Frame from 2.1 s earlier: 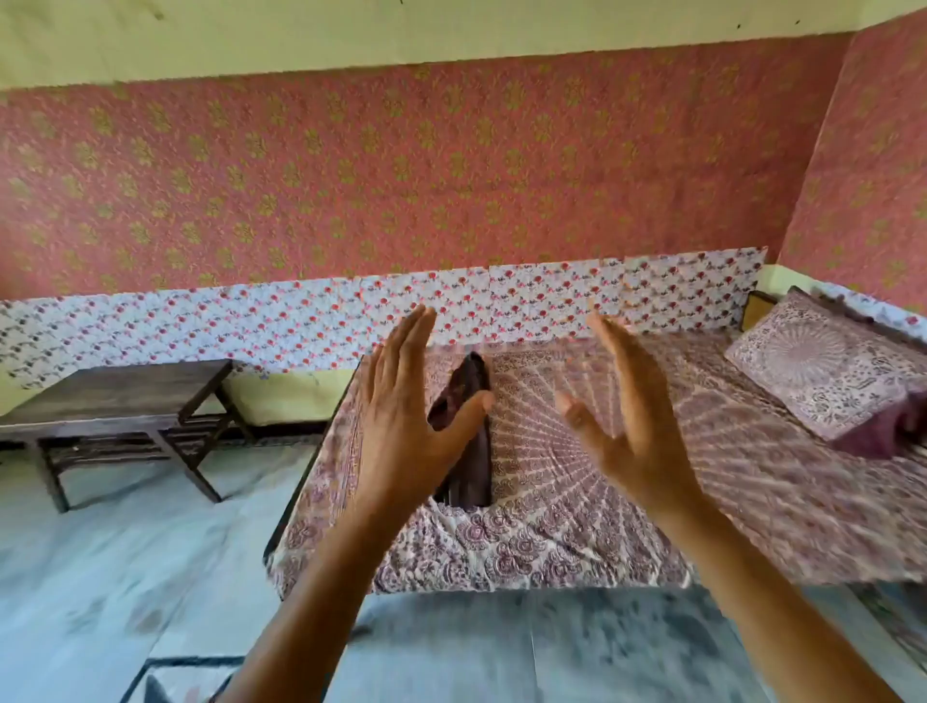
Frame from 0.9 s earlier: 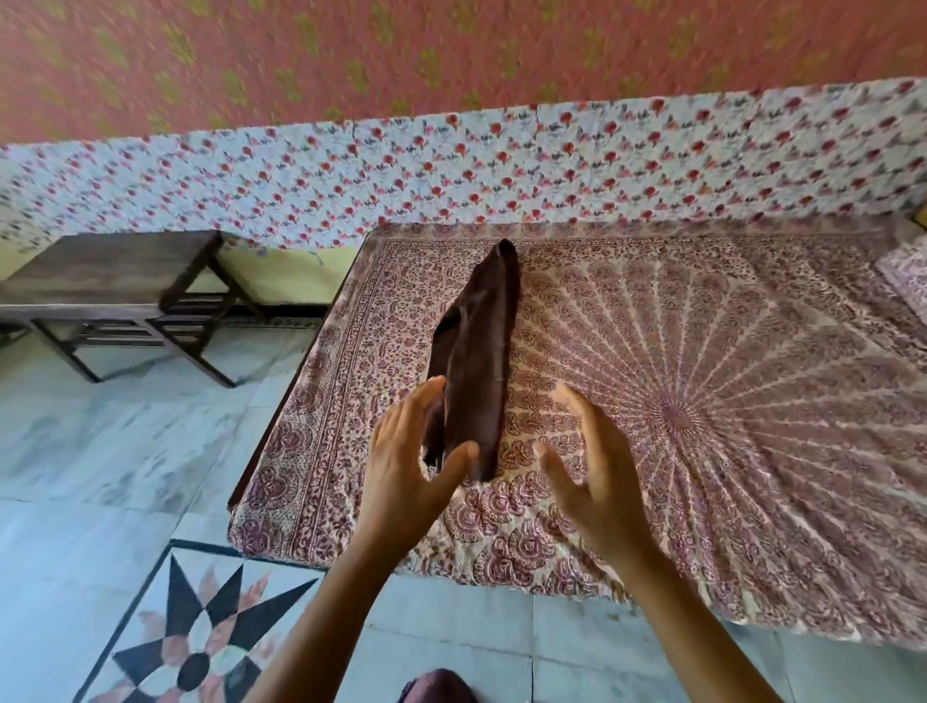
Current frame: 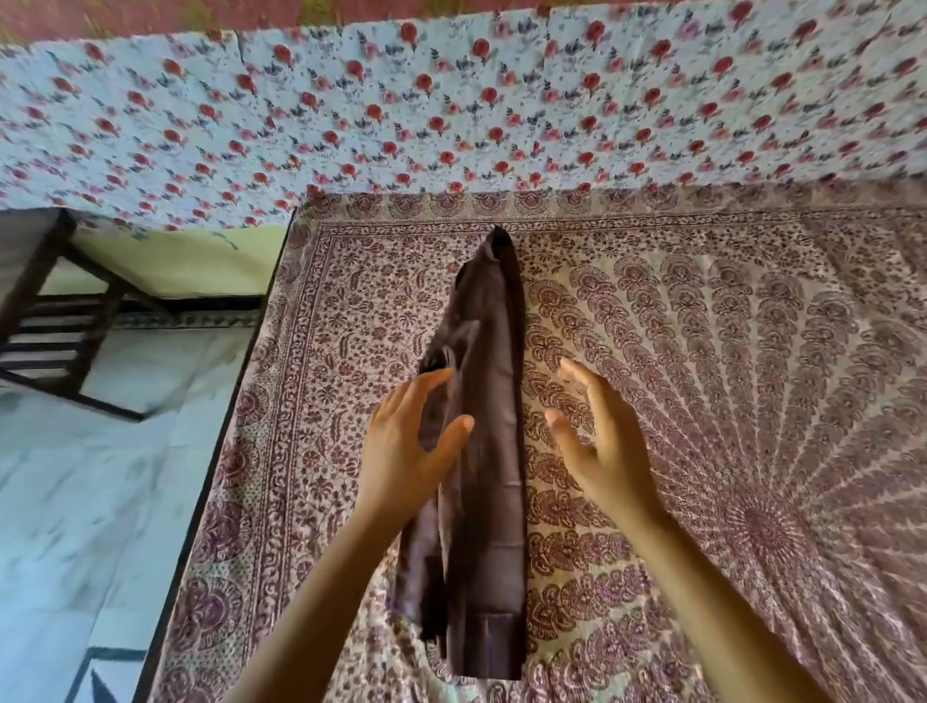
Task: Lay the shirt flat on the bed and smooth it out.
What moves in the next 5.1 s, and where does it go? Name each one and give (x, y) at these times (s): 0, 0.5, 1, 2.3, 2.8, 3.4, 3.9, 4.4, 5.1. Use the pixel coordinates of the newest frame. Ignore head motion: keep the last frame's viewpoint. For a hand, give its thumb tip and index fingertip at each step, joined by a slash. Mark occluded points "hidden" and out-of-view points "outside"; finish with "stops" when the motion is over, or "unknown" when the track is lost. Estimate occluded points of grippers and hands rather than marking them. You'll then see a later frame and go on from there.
dark brown long-sleeved shirt: (482, 423) (482, 423) (470, 424) (502, 309) (807, 624) hidden outside (685, 560) (606, 484)
left hand: (469, 416)/(453, 373) (497, 307)/(488, 292) (497, 249)/(483, 250) outside unknown
right hand: (549, 404)/(560, 360) (538, 316)/(544, 292) (535, 311)/(538, 294) (592, 188)/(567, 209) outside unknown

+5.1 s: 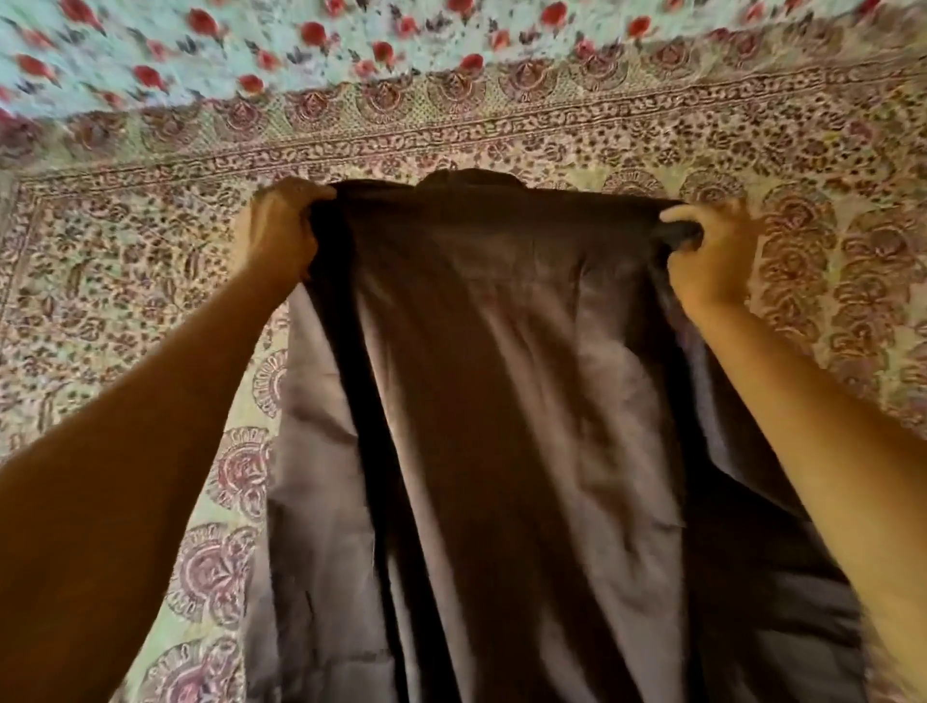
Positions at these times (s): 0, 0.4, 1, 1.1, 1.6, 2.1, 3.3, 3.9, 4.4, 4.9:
dark brown long-sleeved shirt: (529, 580) (530, 541) (505, 539) (498, 533) (496, 506) (473, 547) (479, 568) (510, 621) (497, 628) (487, 631)
left hand: (293, 215)/(322, 193) (342, 317)/(350, 261) (266, 364)/(270, 320) (317, 404)/(320, 369) (252, 557)/(268, 504) outside/(204, 677) outside outside outside outside
right hand: (702, 245)/(672, 217) (601, 311)/(611, 281) (541, 395)/(564, 353) (513, 420)/(532, 375) (468, 576)/(483, 524) outside outside outside outside outside

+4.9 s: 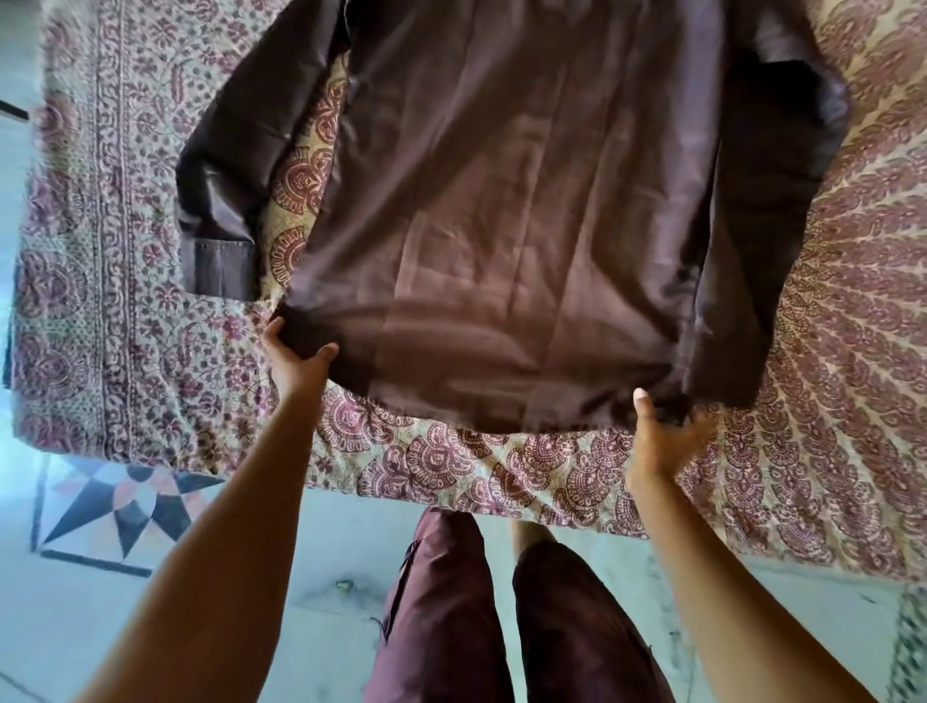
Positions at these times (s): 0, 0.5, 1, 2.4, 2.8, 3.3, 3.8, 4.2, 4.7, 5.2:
dark brown long-sleeved shirt: (524, 130) (516, 120) (501, 133) (496, 146) (501, 147) (509, 152) stops
left hand: (334, 355)/(288, 323) (345, 371)/(315, 365) (364, 369)/(354, 370) (402, 330)/(405, 328) (431, 324)/(434, 321) (441, 413)/(440, 418) (435, 437)/(468, 431) (342, 366)/(355, 353) (313, 364)/(287, 341) (298, 346)/(310, 316)
right hand: (633, 388)/(680, 403) (645, 395)/(668, 396) (572, 384)/(570, 398) (516, 350)/(521, 346) (500, 354)/(501, 339) (495, 412)/(501, 407) (487, 429)/(477, 408) (482, 429)/(483, 411) (583, 427)/(631, 423) (586, 414)/(596, 370)

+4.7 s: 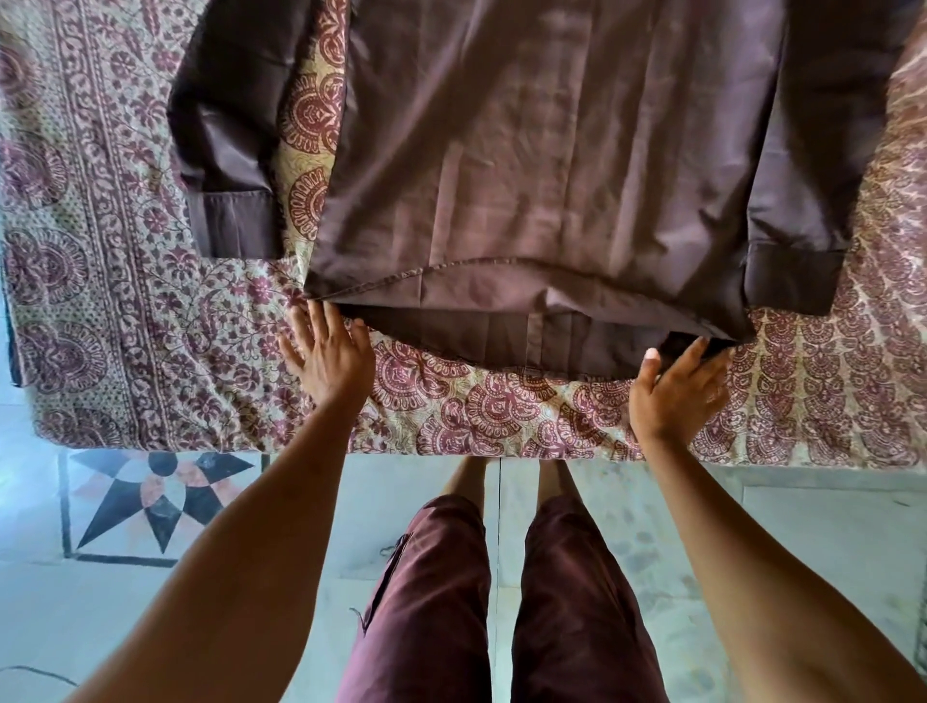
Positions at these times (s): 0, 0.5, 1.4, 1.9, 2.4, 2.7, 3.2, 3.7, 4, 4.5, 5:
left hand: (354, 319)/(321, 299) (335, 302)/(344, 268) (322, 277)/(320, 289) (300, 289)/(295, 284) (329, 311)/(317, 307) (327, 314)/(305, 311) (443, 360)/(444, 365) (447, 370)/(448, 371) (448, 377)/(448, 375) (351, 324)/(359, 313) (373, 226)/(327, 200)
right hand: (655, 353)/(702, 345) (657, 340)/(666, 290) (732, 308)/(727, 329) (749, 323)/(753, 320) (671, 357)/(679, 367) (665, 360)/(698, 374) (569, 376)/(574, 365) (569, 386)/(568, 382) (562, 397)/(566, 381) (622, 368)/(627, 367) (649, 272)/(683, 252)

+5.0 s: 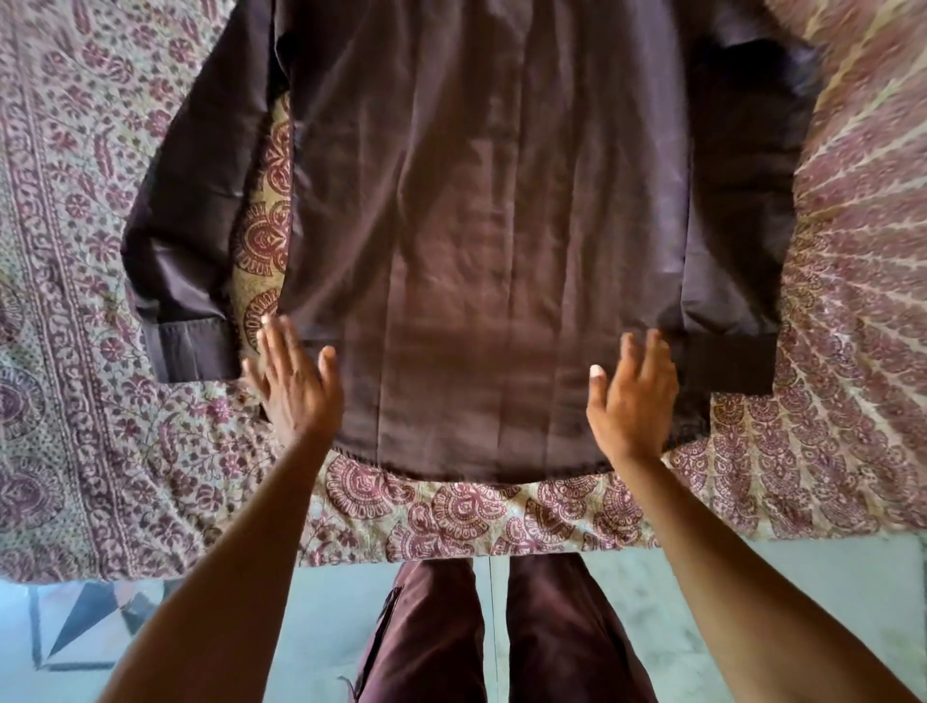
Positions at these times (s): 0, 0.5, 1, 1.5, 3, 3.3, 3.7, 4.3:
dark brown long-sleeved shirt: (490, 159) (496, 155) (517, 132) (496, 140) (500, 146) (500, 138) stops
left hand: (325, 347)/(281, 322) (440, 243)/(416, 219) (585, 185)/(576, 129) (572, 192)/(576, 129) (280, 168)/(265, 197) (267, 191)/(261, 219) (270, 273)/(265, 300) (260, 360)/(258, 386)
right hand: (596, 367)/(628, 342) (754, 230)/(772, 177) (840, 210)/(853, 217) (739, 267)/(768, 219) (722, 194)/(752, 201) (714, 217)/(738, 226) (715, 293)/(730, 307) (712, 364)/(734, 383)

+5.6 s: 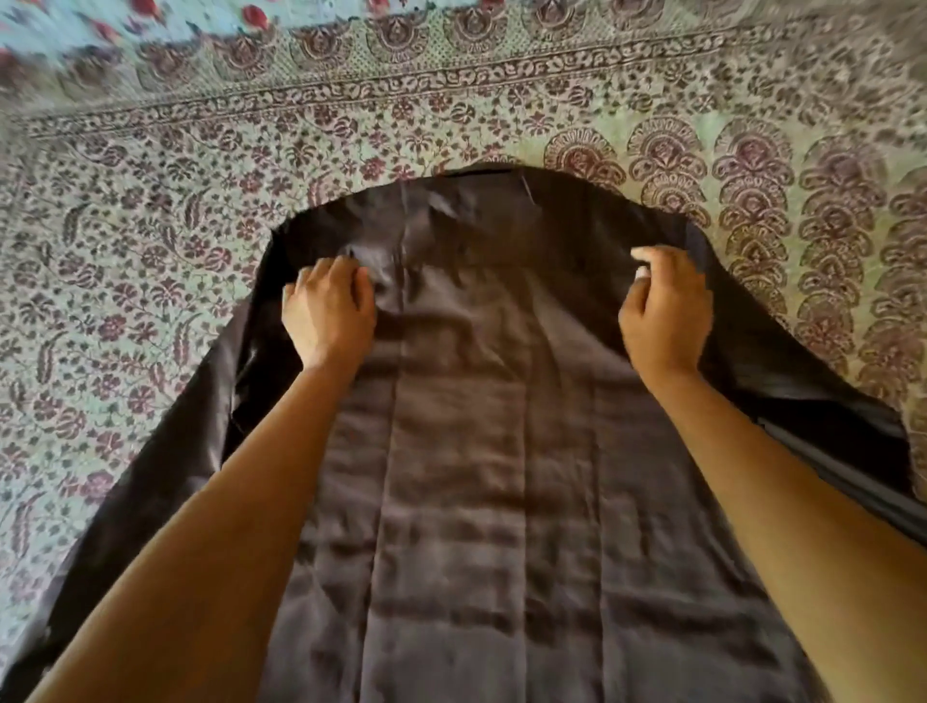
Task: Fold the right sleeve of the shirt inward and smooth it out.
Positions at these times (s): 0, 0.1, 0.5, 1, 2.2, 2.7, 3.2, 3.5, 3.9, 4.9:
dark brown long-sleeved shirt: (500, 594) (502, 576) (496, 547) (476, 517) (478, 529) (485, 531) stops
left hand: (358, 267)/(352, 275) (338, 217)/(334, 207) (330, 178)/(302, 210) (428, 254)/(424, 220) (329, 205)/(329, 183) (387, 225)/(385, 200) (401, 227)/(388, 188) (411, 247)/(400, 208) (481, 284)/(469, 236) (269, 496)/(226, 461)
right hand: (646, 270)/(641, 248) (654, 239)/(653, 210) (637, 187)/(650, 184) (523, 255)/(546, 213) (427, 244)/(431, 205) (413, 227)/(410, 195) (466, 239)/(467, 197) (595, 263)/(621, 223) (630, 353)/(637, 307) (623, 590)/(661, 532)

